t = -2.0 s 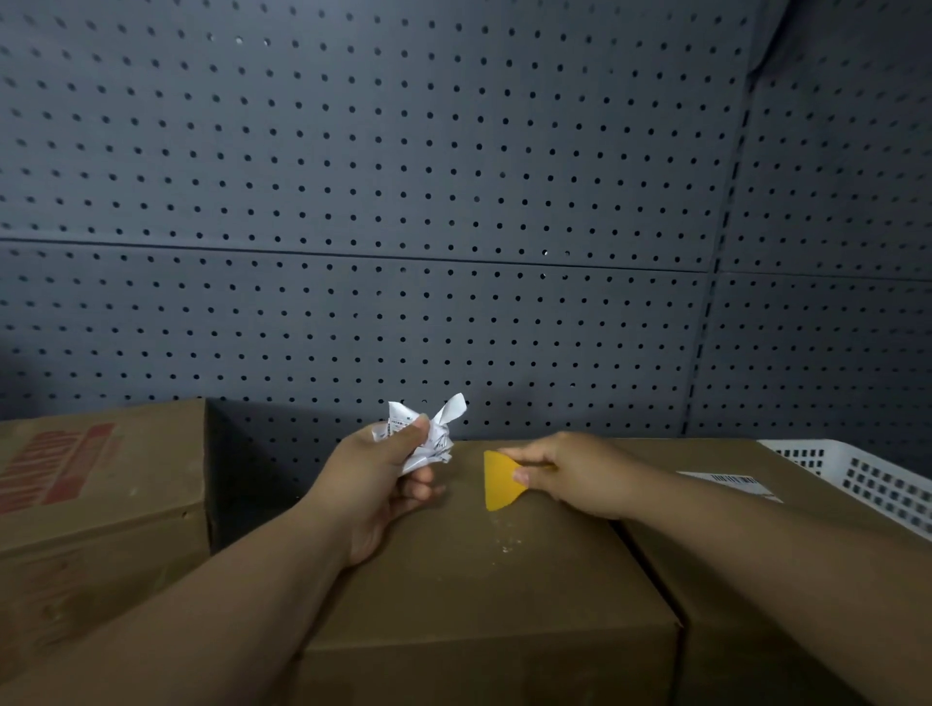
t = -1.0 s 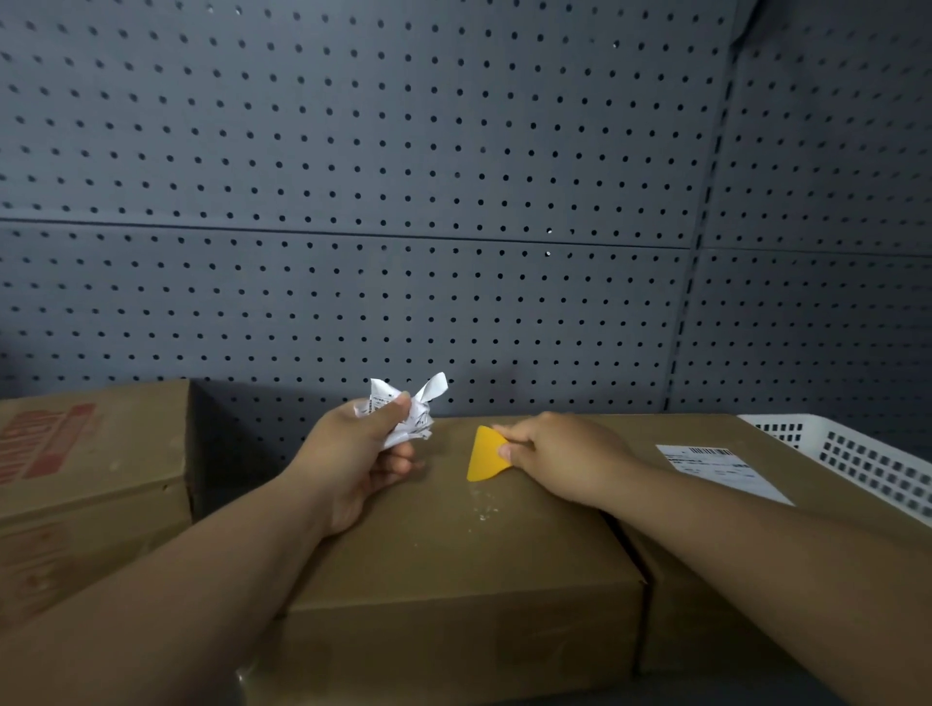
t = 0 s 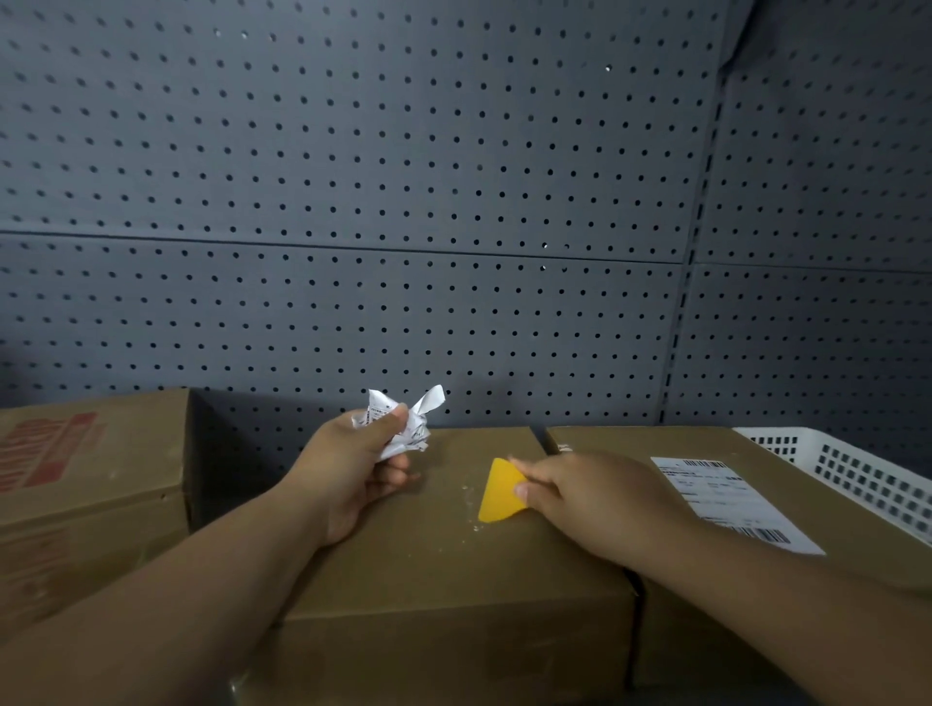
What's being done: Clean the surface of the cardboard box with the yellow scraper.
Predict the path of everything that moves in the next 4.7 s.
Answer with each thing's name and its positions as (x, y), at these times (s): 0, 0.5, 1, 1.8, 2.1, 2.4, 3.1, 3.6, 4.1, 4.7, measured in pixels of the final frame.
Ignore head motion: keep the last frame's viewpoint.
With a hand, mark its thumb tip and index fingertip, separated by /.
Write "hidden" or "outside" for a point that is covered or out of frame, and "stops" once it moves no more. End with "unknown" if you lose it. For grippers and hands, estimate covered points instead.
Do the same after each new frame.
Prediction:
yellow plastic scraper: (501, 492) (504, 506) (519, 512) (500, 514) (496, 515) (490, 514) (456, 418) (463, 413) (495, 490) (493, 512)
right hand: (515, 470)/(497, 435) (514, 484)/(497, 444) (522, 495)/(513, 489) (507, 497)/(497, 485) (505, 498)/(497, 485) (500, 494)/(493, 488) (471, 401)/(465, 381) (479, 405)/(469, 379) (506, 488)/(487, 439) (508, 504)/(486, 465)

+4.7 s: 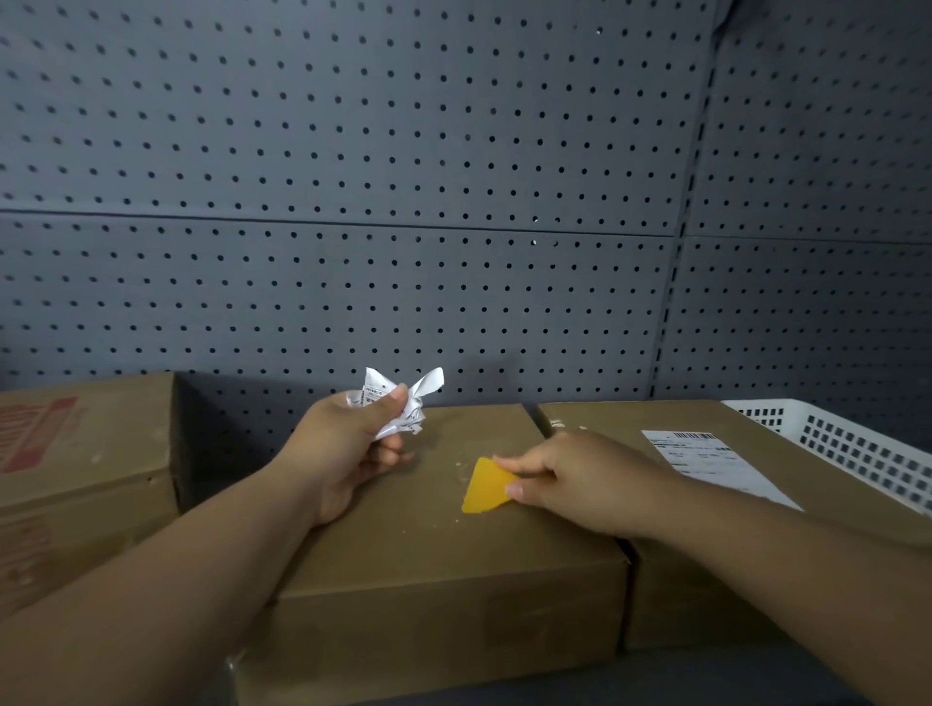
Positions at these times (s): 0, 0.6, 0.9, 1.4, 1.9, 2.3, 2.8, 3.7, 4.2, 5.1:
yellow plastic scraper: (486, 486) (508, 463) (507, 471) (519, 475) (501, 480) (499, 469) (504, 469) (503, 470) (495, 469) (508, 467)
right hand: (502, 479)/(479, 441) (516, 462)/(499, 424) (518, 451)/(499, 423) (520, 457)/(513, 443) (503, 458)/(522, 455) (497, 447)/(499, 427) (501, 447)/(494, 415) (506, 453)/(497, 406) (497, 458)/(485, 404) (525, 454)/(516, 419)

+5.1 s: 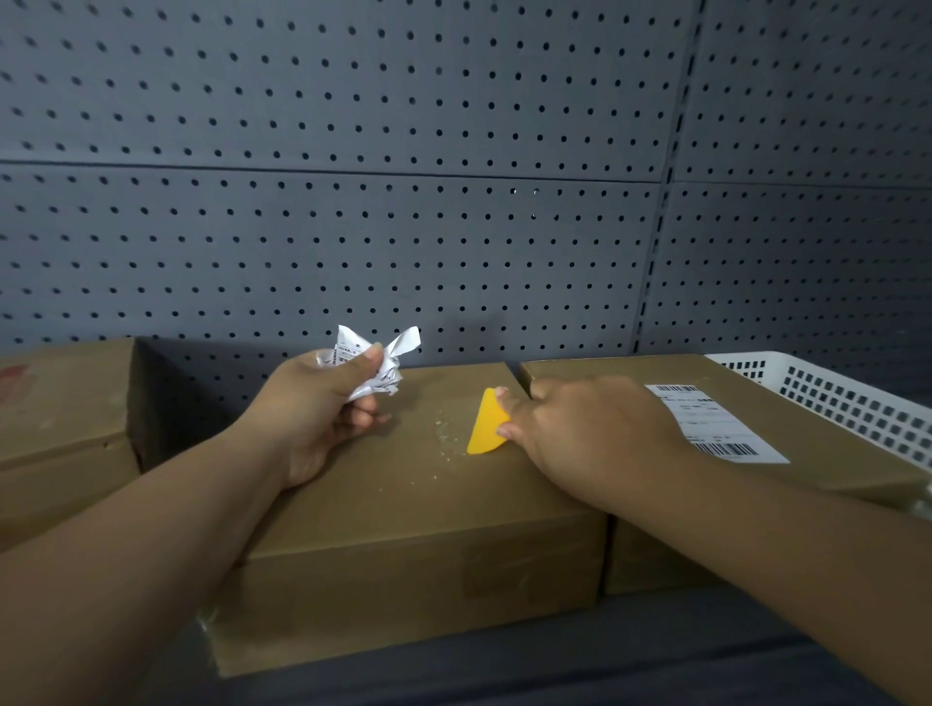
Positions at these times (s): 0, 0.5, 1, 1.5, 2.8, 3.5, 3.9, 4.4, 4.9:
yellow plastic scraper: (488, 422) (489, 425) (486, 436) (476, 445) (468, 440) (471, 441) (466, 459) (456, 447) (445, 443)
right hand: (505, 408)/(496, 375) (477, 416)/(449, 387) (496, 416)/(500, 420) (499, 407)/(522, 419) (487, 397)/(519, 416) (487, 413)/(514, 420) (457, 440)/(470, 426) (457, 431)/(489, 426) (449, 431)/(481, 426)

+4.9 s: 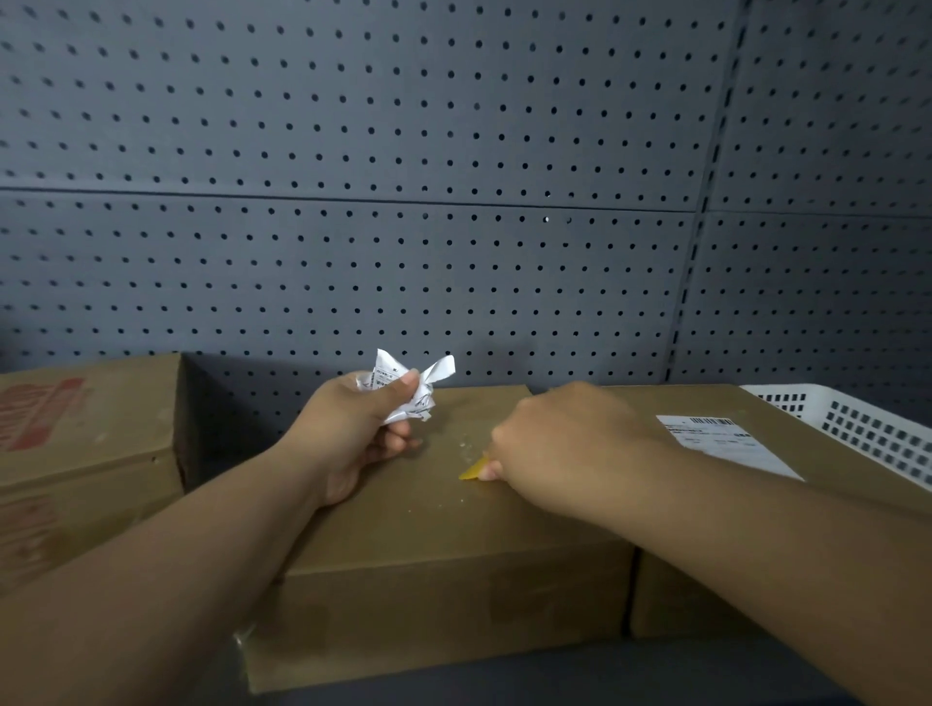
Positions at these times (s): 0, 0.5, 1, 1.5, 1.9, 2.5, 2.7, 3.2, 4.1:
yellow plastic scraper: (473, 470) (484, 502) (450, 492) (396, 493) (404, 367) (458, 386) (467, 426) (471, 442) (471, 442)
crumpled white label paper: (406, 387) (406, 387) (388, 378) (376, 378) (383, 383) (358, 370) (368, 371) (381, 434) (462, 638)
left hand: (418, 371)/(419, 396) (418, 372)/(416, 395) (402, 361)/(399, 384) (386, 358)/(386, 378) (387, 351)/(399, 384) (371, 352)/(376, 368) (370, 352)/(377, 371) (380, 413)/(406, 439) (448, 617)/(469, 681)
right hand: (478, 459)/(510, 455) (476, 488)/(493, 468) (440, 484)/(408, 452) (394, 483)/(369, 452) (422, 371)/(407, 318) (466, 386)/(467, 338) (480, 413)/(477, 393) (450, 397)/(431, 395) (412, 457)/(382, 537)

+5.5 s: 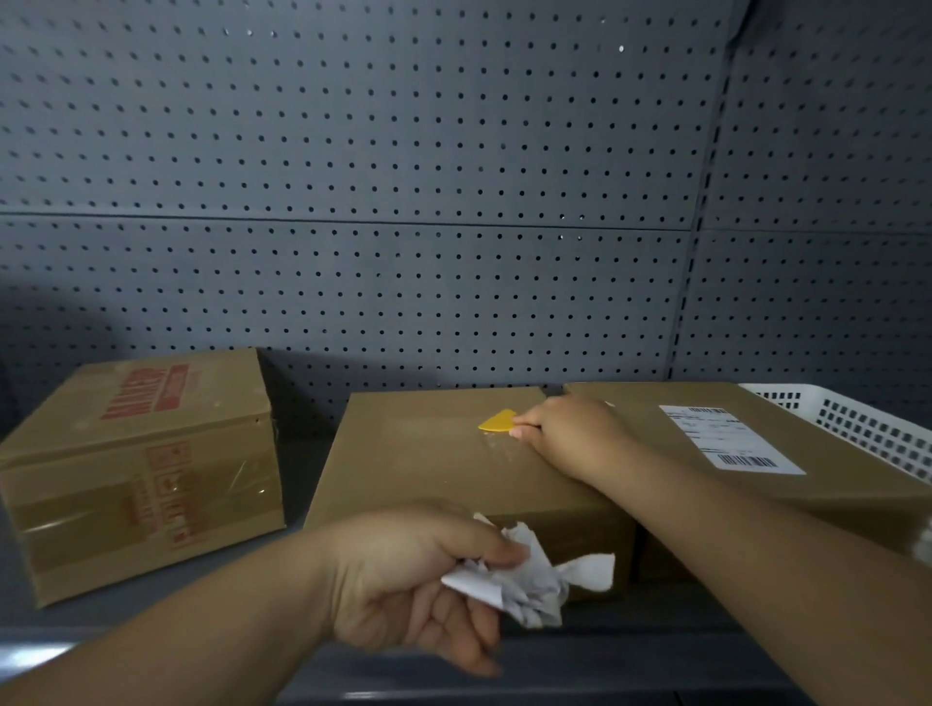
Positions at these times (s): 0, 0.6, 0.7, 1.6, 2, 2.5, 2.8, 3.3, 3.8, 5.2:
yellow plastic scraper: (498, 422) (505, 411) (501, 406) (499, 413) (494, 436) (514, 438) (535, 450) (506, 444) stops
crumpled white label paper: (529, 578) (438, 353) (433, 372) (432, 382) stops
left hand: (527, 558)/(521, 607) (428, 349)/(449, 360) (424, 364)/(445, 377) (424, 373)/(440, 386) (429, 372)/(441, 387) (433, 372)/(446, 392) stops
right hand: (514, 419)/(512, 415) (514, 413)/(525, 414) (511, 407)/(514, 407) (506, 393)/(504, 382) (498, 414)/(494, 412) (517, 411)/(501, 391) (530, 426)/(516, 418) (499, 416)/(546, 429) (491, 411)/(539, 410) (488, 413)/(537, 406)

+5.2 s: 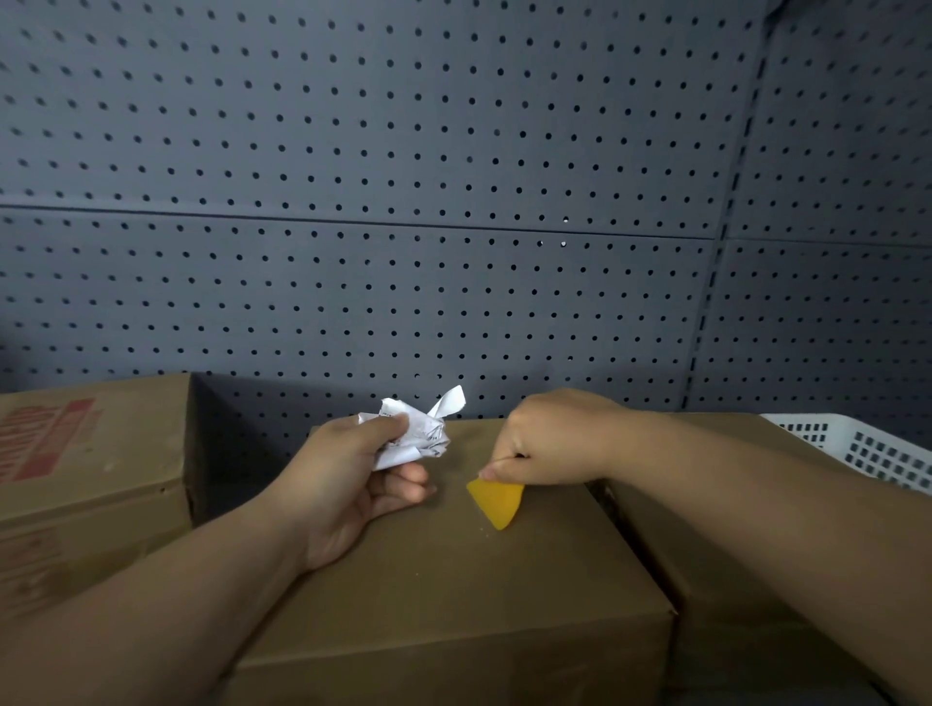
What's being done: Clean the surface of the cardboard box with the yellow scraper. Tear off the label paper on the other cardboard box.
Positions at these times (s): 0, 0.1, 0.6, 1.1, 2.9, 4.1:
yellow plastic scraper: (497, 501) (509, 494) (422, 571) (507, 425) outside hidden
crumpled white label paper: (414, 432) (414, 432) (410, 425) (410, 419) (628, 353) (421, 409)
left hand: (408, 416)/(423, 444) (408, 416)/(423, 443) (403, 412)/(418, 435) (404, 406)/(419, 427) (618, 342)/(639, 361) (412, 396)/(435, 414)
right hand: (478, 464)/(540, 458) (486, 460)/(548, 456) (396, 521)/(469, 546) (496, 432)/(512, 434) outside (470, 473)/(476, 474)

